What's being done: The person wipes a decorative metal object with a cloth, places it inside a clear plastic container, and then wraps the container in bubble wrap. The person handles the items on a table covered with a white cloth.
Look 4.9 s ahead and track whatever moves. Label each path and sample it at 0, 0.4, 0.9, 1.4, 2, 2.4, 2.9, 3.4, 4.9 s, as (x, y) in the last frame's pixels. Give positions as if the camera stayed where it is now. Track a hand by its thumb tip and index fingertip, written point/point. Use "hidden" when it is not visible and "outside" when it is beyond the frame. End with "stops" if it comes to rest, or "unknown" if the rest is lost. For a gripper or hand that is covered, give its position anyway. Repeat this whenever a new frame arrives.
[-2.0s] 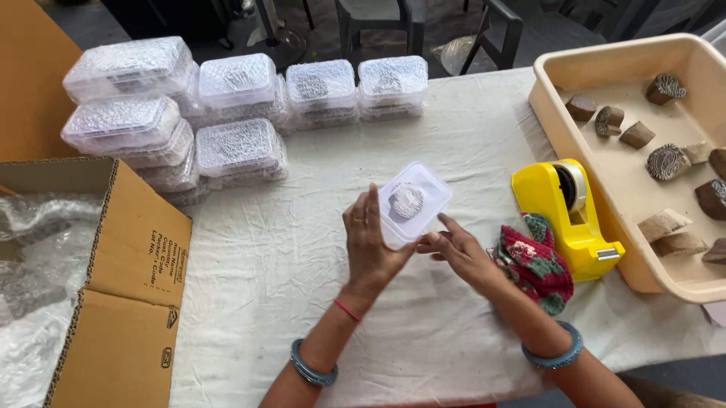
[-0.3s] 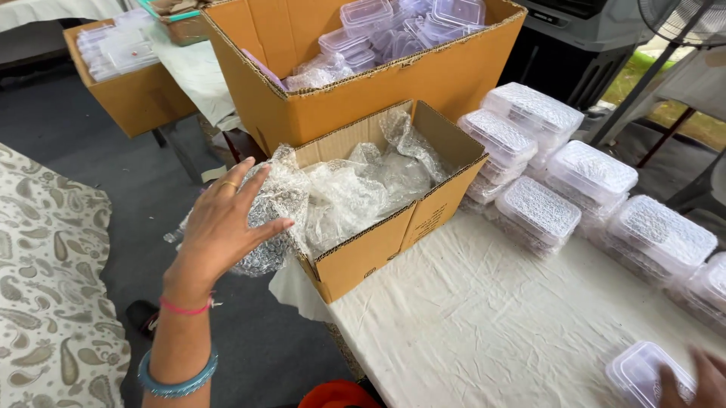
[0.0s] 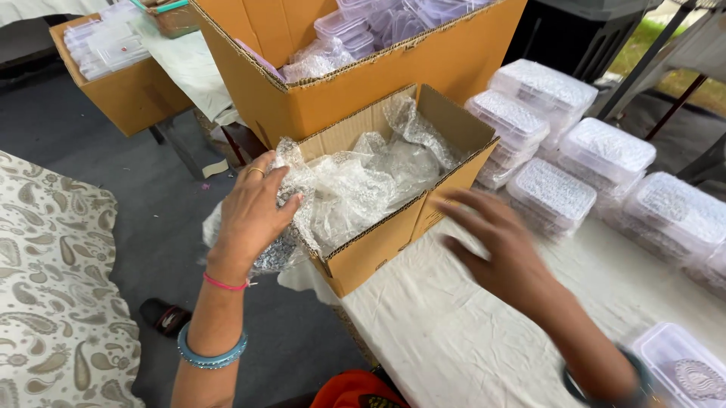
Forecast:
bubble wrap sheet: (263, 215) (261, 219) (226, 283) (488, 365) outside outside outside outside (669, 403)
left hand: (300, 196)/(285, 168) (239, 182)/(241, 176) (167, 285)/(156, 271) (465, 298)/(478, 292) (550, 326)/(579, 360) (548, 396)/(553, 382) (550, 341)/(559, 347) (604, 315)/(582, 321) (601, 325)/(610, 279)
right hand: (442, 243)/(437, 204) (356, 219)/(349, 216) (357, 193)/(346, 186) (576, 358)/(524, 309) outside/(650, 406) outside (620, 407)/outside outside outside

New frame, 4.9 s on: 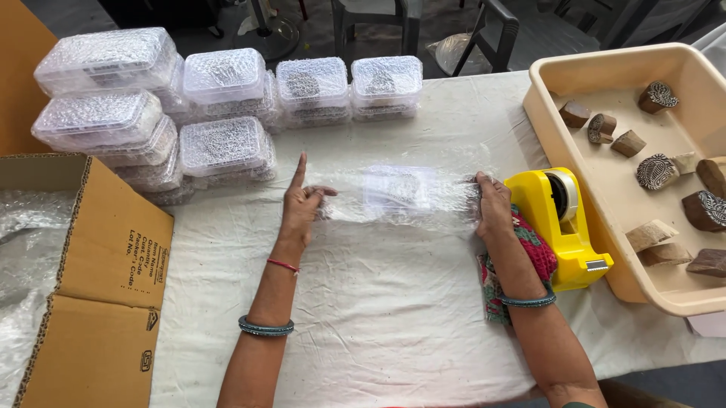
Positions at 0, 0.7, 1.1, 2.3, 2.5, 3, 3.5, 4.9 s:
clear plastic container with carved block inside: (398, 190) (398, 190) (398, 190) (396, 192) (390, 192) (373, 214) stops
bubble wrap sheet: (399, 193) (397, 191) (390, 187) (393, 189) (389, 200) (377, 223) (375, 236) (376, 214)
left hand: (327, 191)/(302, 154) (327, 203)/(323, 172) (323, 205)/(323, 176) (383, 228)/(371, 155) (375, 201)/(356, 148) (312, 173)/(315, 179) (361, 278)/(362, 233) (357, 220)/(367, 204)
right hand: (480, 172)/(475, 179) (470, 174)/(491, 154) (394, 191)/(395, 165) (409, 231)/(418, 157) (411, 203)/(429, 156) (431, 180)/(436, 194) (399, 275)/(388, 246) (400, 225)/(384, 219)

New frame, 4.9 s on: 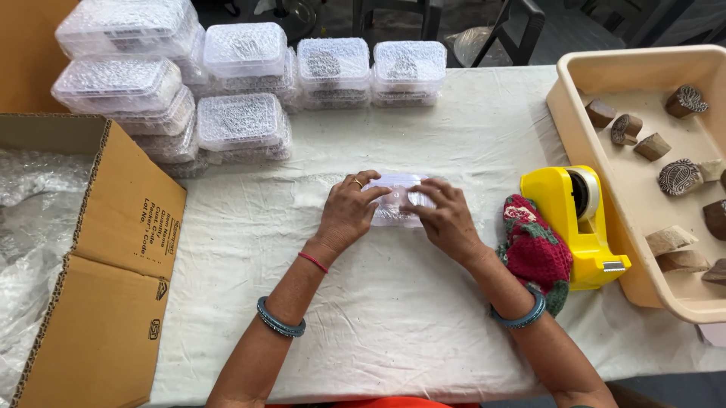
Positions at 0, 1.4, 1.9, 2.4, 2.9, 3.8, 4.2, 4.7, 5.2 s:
left hand: (376, 207)/(387, 191) (392, 221)/(397, 210) (394, 213)/(397, 209) (397, 216)/(398, 188) (399, 216)/(400, 191) (399, 218)/(400, 191) (400, 218)/(401, 190) (402, 220)/(422, 175) (402, 221)/(428, 184)
right hand: (419, 214)/(403, 207) (400, 191)/(390, 177) (403, 207)/(398, 190) (403, 207)/(409, 192) (444, 243)/(449, 176) (435, 203)/(444, 174) (441, 202)/(439, 197) (446, 208)/(441, 207) (453, 223)/(443, 211)

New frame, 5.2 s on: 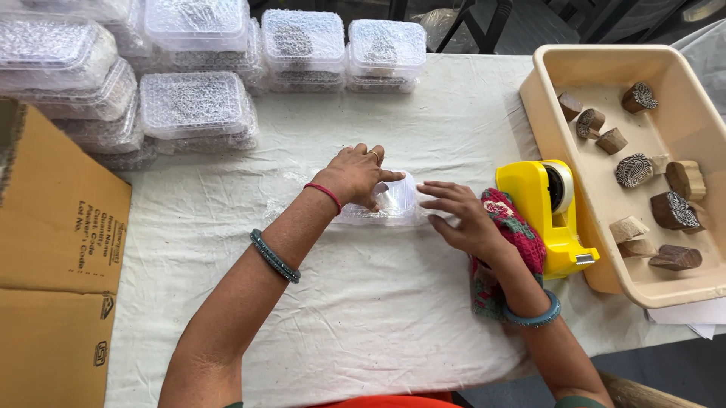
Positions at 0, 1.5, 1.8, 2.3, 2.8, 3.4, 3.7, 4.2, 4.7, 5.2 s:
clear plastic container with carved block inside: (383, 197) (374, 201) (376, 200) (381, 198) (381, 198) (377, 199) (379, 199) (375, 198) (373, 198) (368, 192)
bubble wrap sheet: (374, 199) (367, 204) (368, 203) (372, 200) (370, 200) (366, 199) (368, 202) (365, 200) (363, 200) (354, 197)
left hand: (377, 217)/(404, 178) (376, 219)/(397, 172) (376, 214)/(403, 183) (379, 215)/(380, 195) (379, 213)/(375, 197) (379, 211)/(374, 192) (379, 213)/(369, 200) (375, 207)/(371, 200) (341, 198)/(345, 182) (344, 240)/(349, 218)
right hand: (430, 220)/(421, 207) (408, 183)/(401, 186) (412, 199)/(400, 191) (401, 208)/(397, 190) (400, 191)/(410, 162) (383, 185)/(382, 162) (399, 187)/(398, 178) (381, 208)/(380, 189) (375, 206)/(377, 188) (375, 206)/(378, 188)

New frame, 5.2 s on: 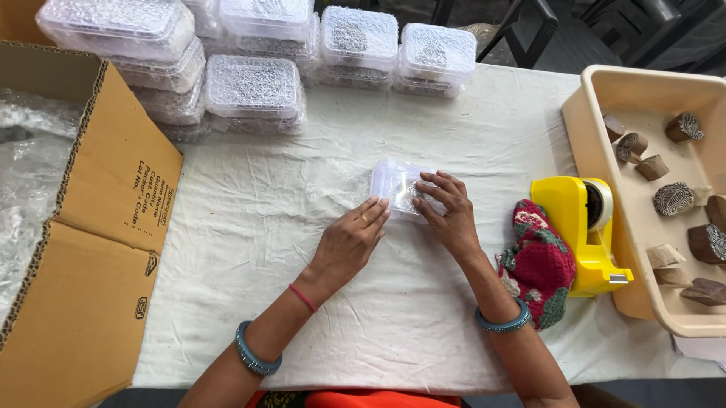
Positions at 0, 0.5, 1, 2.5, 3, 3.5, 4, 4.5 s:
left hand: (381, 231)/(389, 211) (395, 226)/(395, 200) (389, 216)/(395, 192) (402, 212)/(395, 179) (405, 216)/(394, 183) (391, 228)/(396, 192) (394, 230)/(400, 212) (411, 226)/(420, 193)
right hand: (412, 203)/(416, 186) (413, 204)/(412, 196) (400, 204)/(407, 195) (401, 203)/(410, 197) (401, 204)/(410, 197) (403, 203)/(410, 196) (409, 198)/(410, 193) (435, 201)/(432, 164)

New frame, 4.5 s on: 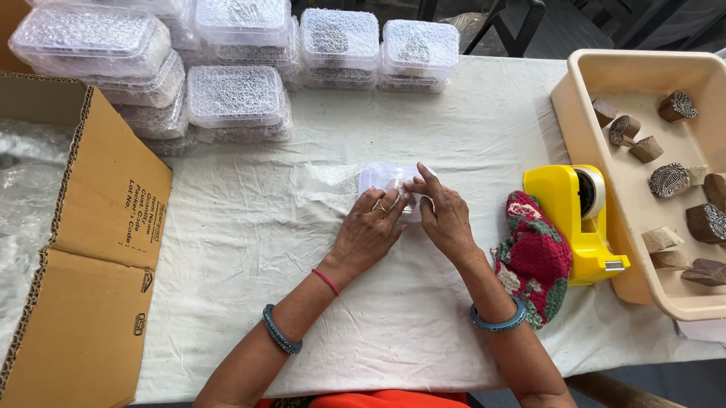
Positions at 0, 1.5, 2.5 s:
right hand: (425, 198)/(418, 161) (651, 222)/(652, 208) (639, 273)/(635, 279)

